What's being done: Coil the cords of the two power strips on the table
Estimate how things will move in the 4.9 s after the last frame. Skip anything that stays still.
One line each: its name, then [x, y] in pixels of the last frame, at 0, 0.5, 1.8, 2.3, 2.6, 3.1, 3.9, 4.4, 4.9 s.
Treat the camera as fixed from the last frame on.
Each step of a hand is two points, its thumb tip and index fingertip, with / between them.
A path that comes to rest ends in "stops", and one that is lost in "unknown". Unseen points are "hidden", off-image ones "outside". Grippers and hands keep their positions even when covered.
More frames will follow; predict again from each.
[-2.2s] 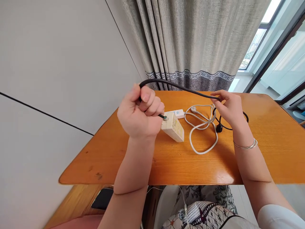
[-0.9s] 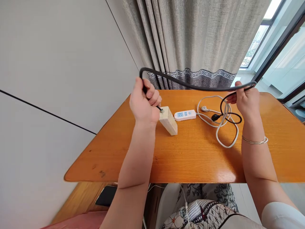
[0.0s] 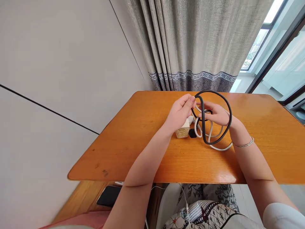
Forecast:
cream power strip with black cord: [183, 129] [177, 125] [184, 129] [167, 121] [172, 128] [181, 131] [157, 117] [151, 112] [147, 113]
white power strip with blue sockets and white cord: [190, 119] [184, 116] hidden [184, 123] stops
left hand: [198, 94]/[193, 108] [185, 84]/[177, 100] [167, 73]/[167, 99] [130, 63]/[135, 91] [150, 64]/[152, 95] [190, 89]/[182, 105] [100, 75]/[112, 83] [91, 85]/[100, 90] [87, 90]/[97, 95]
right hand: [197, 113]/[195, 107] [205, 105]/[207, 110] [193, 124]/[189, 118] [223, 115]/[222, 114] [204, 128]/[200, 123] [209, 107]/[205, 109] [249, 93]/[247, 89] [256, 92]/[253, 89] [284, 85]/[294, 75]

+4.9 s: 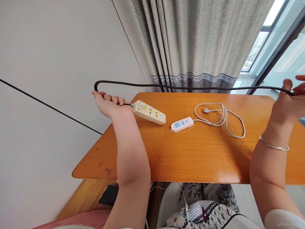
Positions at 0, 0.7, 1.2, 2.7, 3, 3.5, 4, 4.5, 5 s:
cream power strip with black cord: [149, 113] [158, 121] [180, 132] [180, 129] [182, 126] [193, 140] [191, 136] [190, 141] [191, 141]
left hand: [94, 91]/[103, 96] [130, 78]/[138, 87] [166, 83]/[166, 98] [164, 81]/[166, 93] [174, 84]/[176, 95] [193, 99]/[193, 108] [195, 100]/[193, 108] [203, 110]/[199, 121] [200, 102]/[189, 119]
right hand: [282, 87]/[292, 77] [215, 109]/[218, 90] [228, 92]/[224, 92] [202, 123]/[206, 127] [191, 149]/[196, 148] [184, 166]/[194, 167] [203, 133]/[200, 136] [203, 117]/[200, 102] [213, 109]/[206, 107]

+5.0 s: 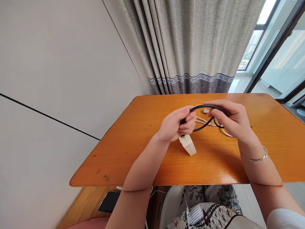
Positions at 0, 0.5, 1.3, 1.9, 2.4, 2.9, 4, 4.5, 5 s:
cream power strip with black cord: [188, 144] [185, 146] [169, 130] [175, 128] [182, 138] [187, 141] [186, 133] [187, 126] [189, 128]
left hand: [195, 105]/[185, 121] [185, 96]/[184, 113] [125, 84]/[132, 97] [145, 86]/[152, 101] [189, 102]/[184, 121] [196, 102]/[199, 121] [168, 92]/[176, 111] [178, 105]/[178, 117] [166, 98]/[175, 115]
right hand: [209, 111]/[202, 108] [215, 102]/[202, 112] [207, 112]/[203, 115] [192, 148]/[192, 146] [205, 130]/[196, 126] [206, 109]/[199, 110] [191, 125]/[189, 118] [185, 129]/[189, 128] [185, 126]/[187, 124]

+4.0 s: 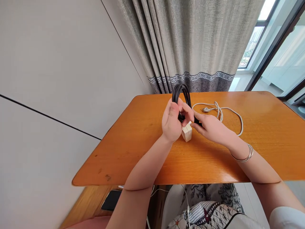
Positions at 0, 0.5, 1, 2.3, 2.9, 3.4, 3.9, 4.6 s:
cream power strip with black cord: [187, 132] [187, 125] [189, 127] [193, 119] [204, 108] [206, 110] [208, 105] [206, 102]
left hand: [168, 91]/[176, 110] [177, 104]/[178, 116] [166, 97]/[175, 114] [162, 91]/[164, 97] [183, 100]/[183, 104] [192, 106]/[191, 108] [187, 103]/[194, 103] [186, 101]/[192, 102]
right hand: [192, 124]/[189, 117] [185, 128]/[189, 127] [185, 125]/[188, 123] [206, 120]/[197, 112] [206, 107]/[195, 93] [204, 103]/[198, 105] [211, 92]/[207, 97] [208, 95]/[206, 98]

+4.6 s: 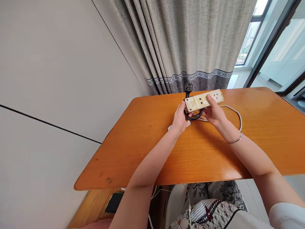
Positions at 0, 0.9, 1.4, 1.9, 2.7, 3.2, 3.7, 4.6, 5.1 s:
cream power strip with black cord: [204, 101] [200, 101] [200, 103] [200, 103] [206, 96] [206, 97] [206, 97] [247, 95] [247, 97]
left hand: [183, 101]/[189, 101] [177, 102]/[184, 104] [181, 103]/[184, 104] [180, 104]/[185, 103] [183, 101]/[190, 104] [181, 101]/[186, 111] [184, 102]/[188, 107] [204, 124]/[204, 125] [203, 125]/[204, 126]
right hand: [206, 94]/[204, 97] [200, 98]/[198, 100] [198, 101]/[196, 102] [198, 101]/[196, 102] [208, 93]/[204, 95] [207, 93]/[202, 95] [206, 94]/[202, 96] [250, 95]/[250, 94] unknown

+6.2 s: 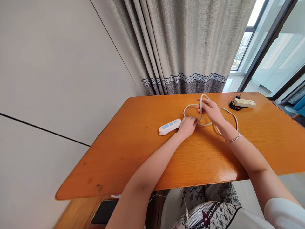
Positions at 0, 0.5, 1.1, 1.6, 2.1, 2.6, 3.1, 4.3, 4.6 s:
white power strip with blue sockets and white cord: [170, 127] [178, 130] [164, 123] [177, 139] [189, 142] [181, 134] [162, 127] [152, 139] hidden
left hand: [196, 122]/[198, 122] [181, 97]/[184, 105] [163, 88]/[170, 93] [197, 108]/[196, 117] [192, 109]/[181, 123] [141, 85]/[147, 107] [100, 82]/[117, 101] [170, 95]/[168, 106] [186, 101]/[189, 122]
right hand: [199, 103]/[195, 101] [199, 98]/[198, 93] [191, 124]/[189, 115] [192, 116]/[192, 106] [204, 114]/[199, 111] [190, 118]/[183, 111] [200, 103]/[194, 99] [194, 130]/[186, 116] [207, 103]/[197, 95]

